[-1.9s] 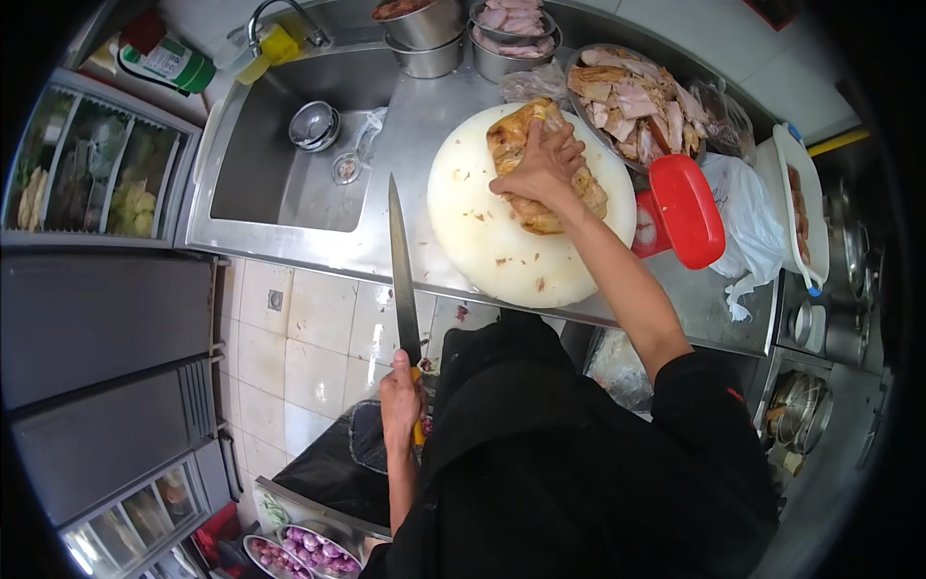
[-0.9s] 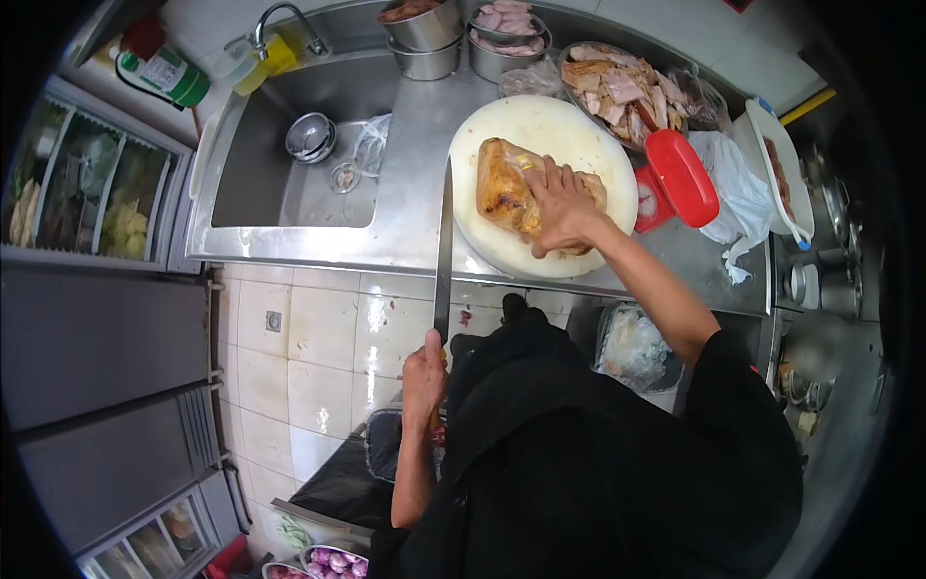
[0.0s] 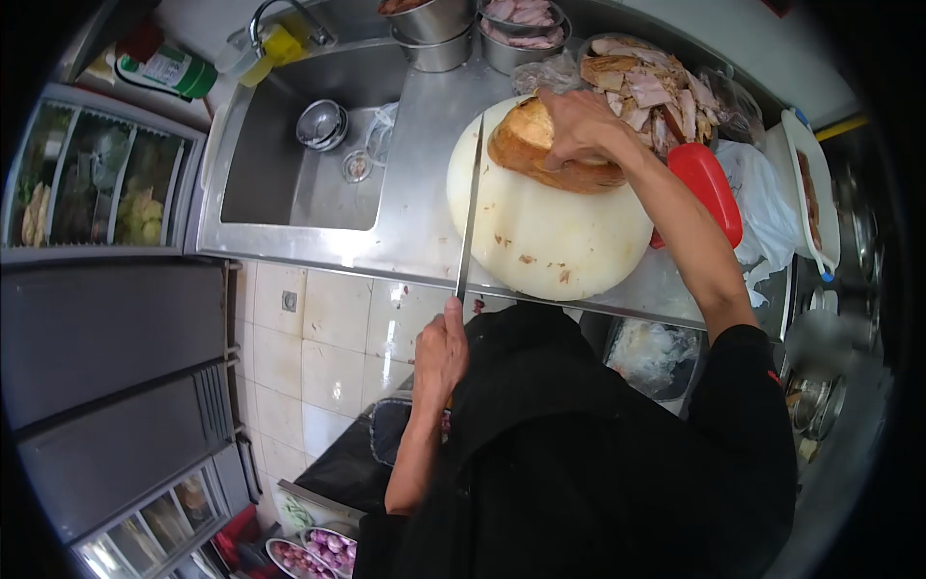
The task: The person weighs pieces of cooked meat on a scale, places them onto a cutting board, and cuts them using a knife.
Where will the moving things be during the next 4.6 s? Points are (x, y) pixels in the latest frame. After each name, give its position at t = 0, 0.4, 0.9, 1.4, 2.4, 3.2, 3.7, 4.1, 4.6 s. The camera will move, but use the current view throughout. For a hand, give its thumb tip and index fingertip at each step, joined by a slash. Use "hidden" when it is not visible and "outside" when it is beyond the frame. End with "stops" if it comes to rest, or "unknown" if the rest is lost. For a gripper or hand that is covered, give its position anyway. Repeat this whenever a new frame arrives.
long knife with yellow handle: (467, 246) (485, 226) (504, 213) (502, 246) (496, 257) (497, 221) (488, 260) (487, 274) (481, 269)
block of cooked pork with orange skin: (556, 149) (556, 187) (560, 184) (561, 183) (559, 184) (562, 182) (590, 181) stops
slice of cooked pork: hidden hidden hidden hidden hidden (501, 174) (492, 158) (496, 95) (641, 44)
left hand: (450, 300)/(459, 335) (467, 278)/(466, 320) (487, 268)/(477, 314) (487, 322)/(473, 360) (484, 316)/(470, 350) (493, 273)/(477, 301) (486, 307)/(472, 336) (477, 318)/(473, 356) (478, 323)/(482, 365)
right hand: (562, 162)/(552, 107) (570, 204)/(548, 130) (546, 188)/(549, 146) (545, 185)/(548, 147) (543, 191)/(543, 140) (537, 193)/(545, 147) (511, 184)/(502, 176) (522, 76)/(518, 68) (654, 32)/(656, 34)

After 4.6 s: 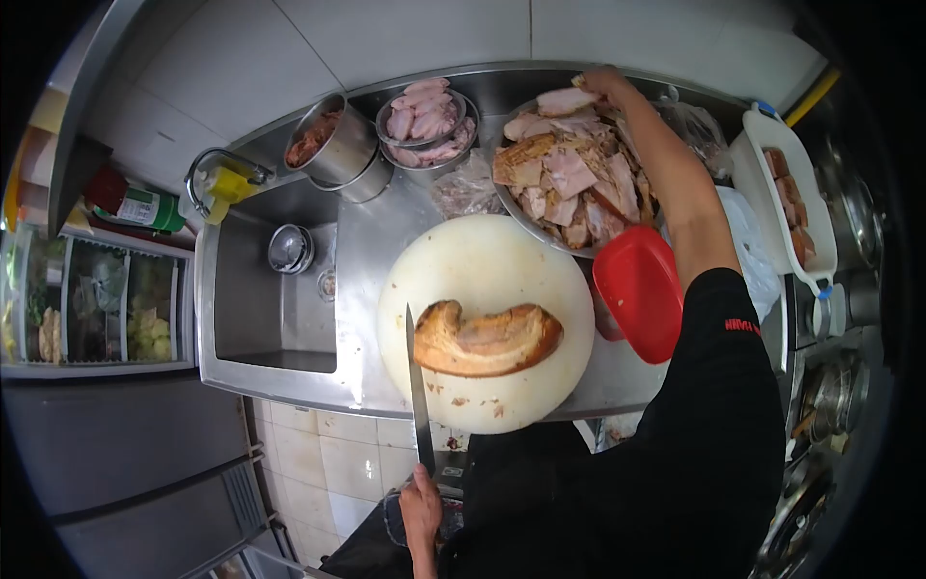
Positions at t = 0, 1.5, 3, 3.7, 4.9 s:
long knife with yellow handle: (421, 413) (395, 453) (410, 427) (397, 404) (405, 340)
block of cooked pork with orange skin: (486, 340) (403, 364) (474, 271) (470, 334) (476, 331)
left hand: (418, 466)/(434, 491) (395, 497)/(421, 514) (405, 473)/(427, 483) (394, 450)/(411, 464) (408, 394)/(419, 411)
right hand: (576, 81)/(580, 81) (437, 421)/(414, 359) (476, 285)/(443, 235) (449, 343)/(444, 300) (448, 341)/(447, 309)

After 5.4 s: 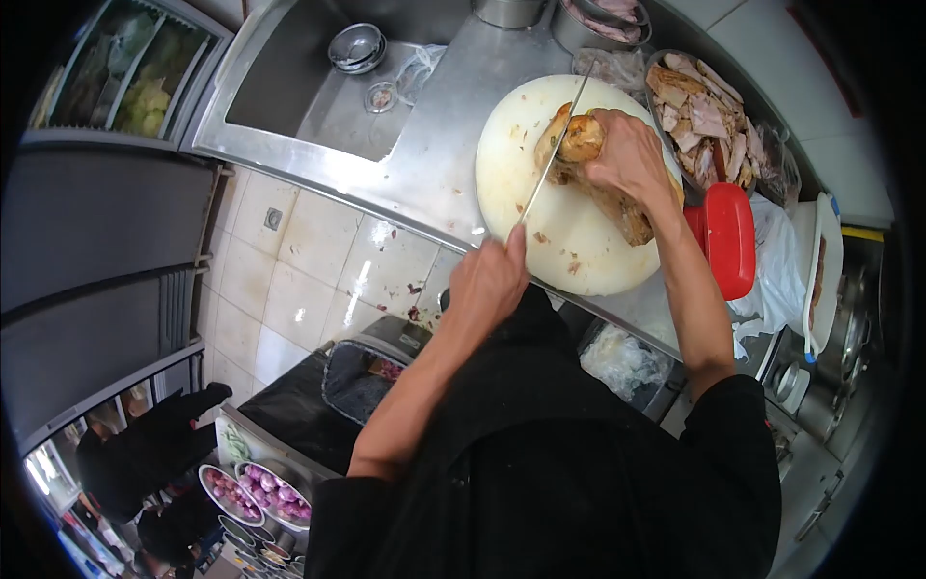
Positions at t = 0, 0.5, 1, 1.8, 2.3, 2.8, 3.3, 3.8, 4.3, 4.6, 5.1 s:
long knife with yellow handle: (546, 174) (516, 226) (513, 221) (508, 195) (436, 211) (422, 221) (450, 200) (512, 215) (592, 220) (590, 217) (586, 210)
block of cooked pork with orange skin: (600, 171) (599, 172) (600, 173) (589, 215) (604, 208) (604, 208) (604, 208) (602, 201) (603, 191) stops
narrow slice of cooked pork: hidden (540, 127) (540, 127) (540, 127) (583, 106) (550, 77) (749, 88) hidden hidden hidden hidden
left hand: (523, 237)/(501, 256) (486, 287)/(467, 316) (493, 271)/(474, 302) (485, 238)/(474, 277) (417, 284)/(431, 330) (409, 275)/(433, 315) (435, 261)/(446, 309) (476, 286)/(469, 327) (550, 283)/(518, 317) stops
right hand: (595, 159)/(598, 128) (592, 161)/(597, 131) (592, 161)/(596, 125) (549, 230)/(560, 184) (525, 152)/(548, 126) (539, 76)/(545, 55) (736, 108)/(744, 98) (599, 260)/(634, 183) (665, 217)/(667, 200) (649, 222)/(651, 200) (644, 215)/(648, 188)

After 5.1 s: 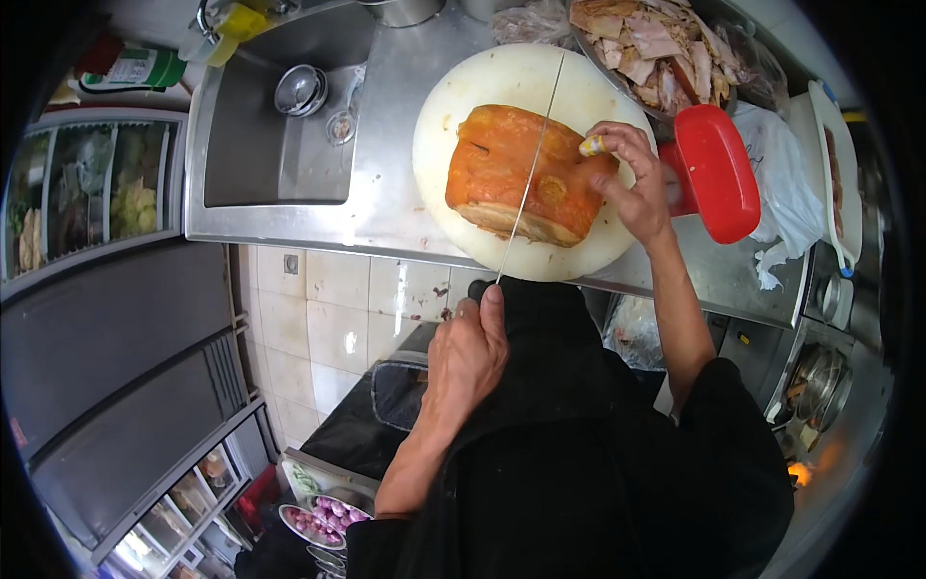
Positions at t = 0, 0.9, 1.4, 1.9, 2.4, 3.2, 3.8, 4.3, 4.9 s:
long knife with yellow handle: (522, 203) (522, 187) (528, 188) (526, 183) (525, 220) (518, 261) (510, 275) (504, 278) (482, 109)
block of cooked pork with orange skin: (530, 175) (530, 175) (530, 175) (530, 175) (530, 175) (530, 175) (530, 175) (530, 175) (546, 235)
half block of cooked pork: hidden hidden hidden hidden hidden hidden hidden (493, 206) (482, 72)
left hand: (492, 291)/(480, 328) (506, 254)/(489, 289) (508, 267)/(494, 287) (512, 277)/(500, 288) (504, 303)/(492, 313) (503, 323)/(490, 334) (505, 319)/(492, 329) (489, 319)/(482, 328) (438, 132)/(427, 126)
right hand: (594, 183)/(590, 151) (547, 127)/(552, 101) (468, 72)/(451, 35) (473, 77)/(460, 49) (479, 95)/(469, 66) (484, 121)/(476, 93) (486, 111)/(479, 85) (477, 122)/(481, 82) (581, 250)/(543, 196)

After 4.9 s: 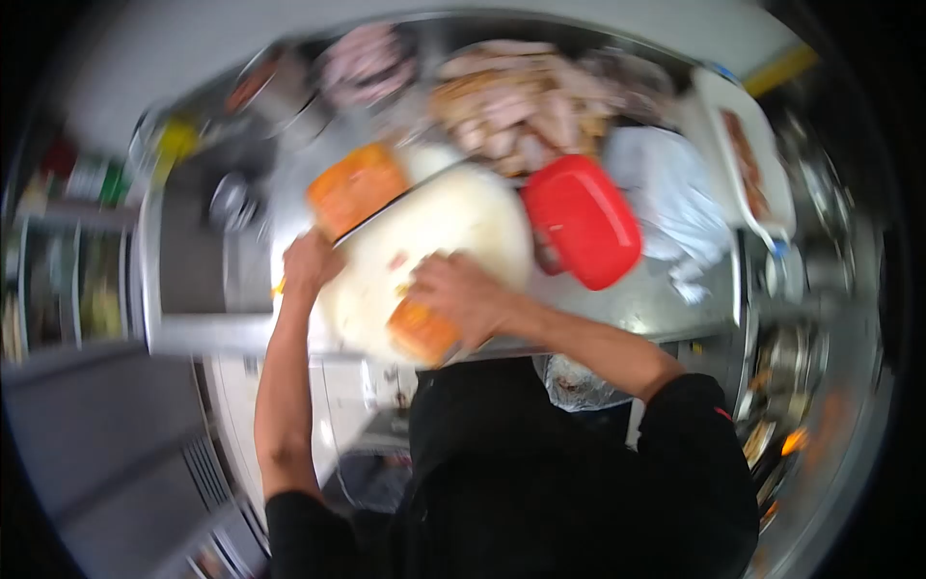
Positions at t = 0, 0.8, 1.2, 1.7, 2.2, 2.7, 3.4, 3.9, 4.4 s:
long knife with yellow handle: (365, 221) (315, 316) (321, 370) (325, 369) (343, 356) (337, 362) (335, 373) (342, 368) (346, 367)
block of cooked pork with orange skin: (427, 327) (415, 292) (389, 281) (408, 256) (391, 282) (405, 235) (426, 218) (421, 270) (397, 273)
half block of cooked pork: (356, 190) (353, 170) stops
left hand: (330, 252)/(323, 246) (327, 402)/(322, 412) (341, 436)/(342, 446) (341, 436)/(344, 446) (355, 428)/(355, 437) (353, 432)/(354, 443) (352, 439)/(354, 450) (355, 436)/(355, 445) (343, 422)/(359, 444)
right hand: (460, 334)/(412, 297) (414, 306)/(401, 257) (414, 298)/(382, 250) (415, 276)/(395, 217) (405, 309)/(371, 245) (385, 240)/(384, 194) (408, 233)/(394, 202) (416, 290)/(384, 224) (399, 295)/(366, 243)

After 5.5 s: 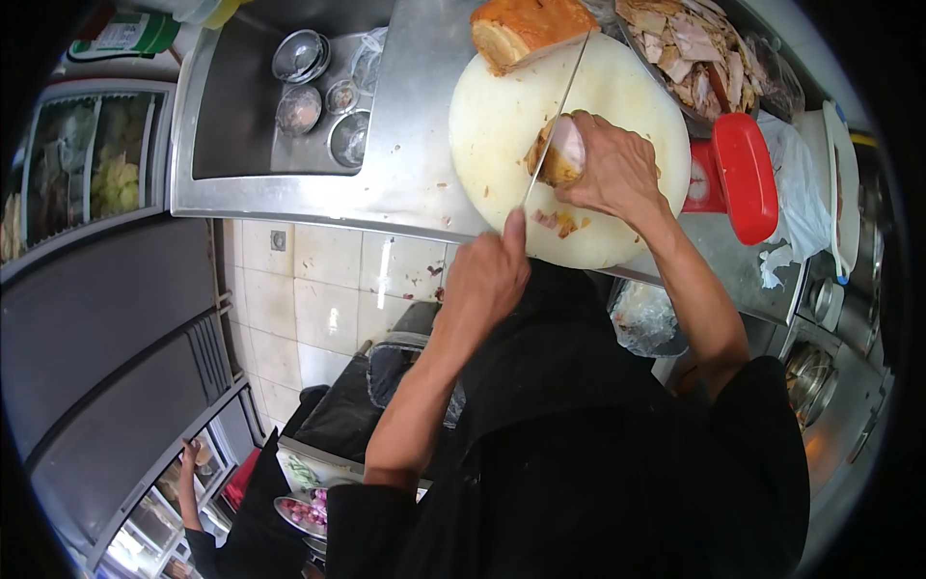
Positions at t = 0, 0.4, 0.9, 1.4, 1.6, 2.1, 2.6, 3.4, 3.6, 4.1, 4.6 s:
long knife with yellow handle: (541, 162) (529, 182) (525, 185) (455, 251) (423, 274) (459, 287) (513, 272) (461, 209) (445, 228) (393, 287) (420, 297)
block of cooked pork with orange skin: (569, 152) (569, 154) (567, 150) (611, 129) (618, 132) (618, 132) (618, 132) (618, 132) (602, 137) (569, 170) (539, 152)
small pork trimming: hidden (522, 170) (522, 170) (522, 170) (522, 170) (526, 183) (681, 150) hidden hidden hidden hidden
left hand: (522, 227)/(503, 247) (509, 252)/(496, 271) (510, 243)/(490, 274) (429, 276)/(451, 328) (396, 301)/(420, 348) (428, 318)/(443, 365) (471, 311)/(487, 372) (440, 277)/(475, 328) (423, 294)/(456, 342) (378, 338)/(417, 372) (406, 351)/(440, 386)
right hand: (577, 181)/(585, 135) (575, 183)/(581, 136) (576, 185)/(582, 135) (578, 131)/(591, 83) (566, 224)/(571, 190) (501, 169)/(517, 141) (568, 122)/(585, 100) (635, 72)/(636, 40) (606, 131)/(618, 99) (602, 190)/(540, 191) (558, 196)/(528, 111)

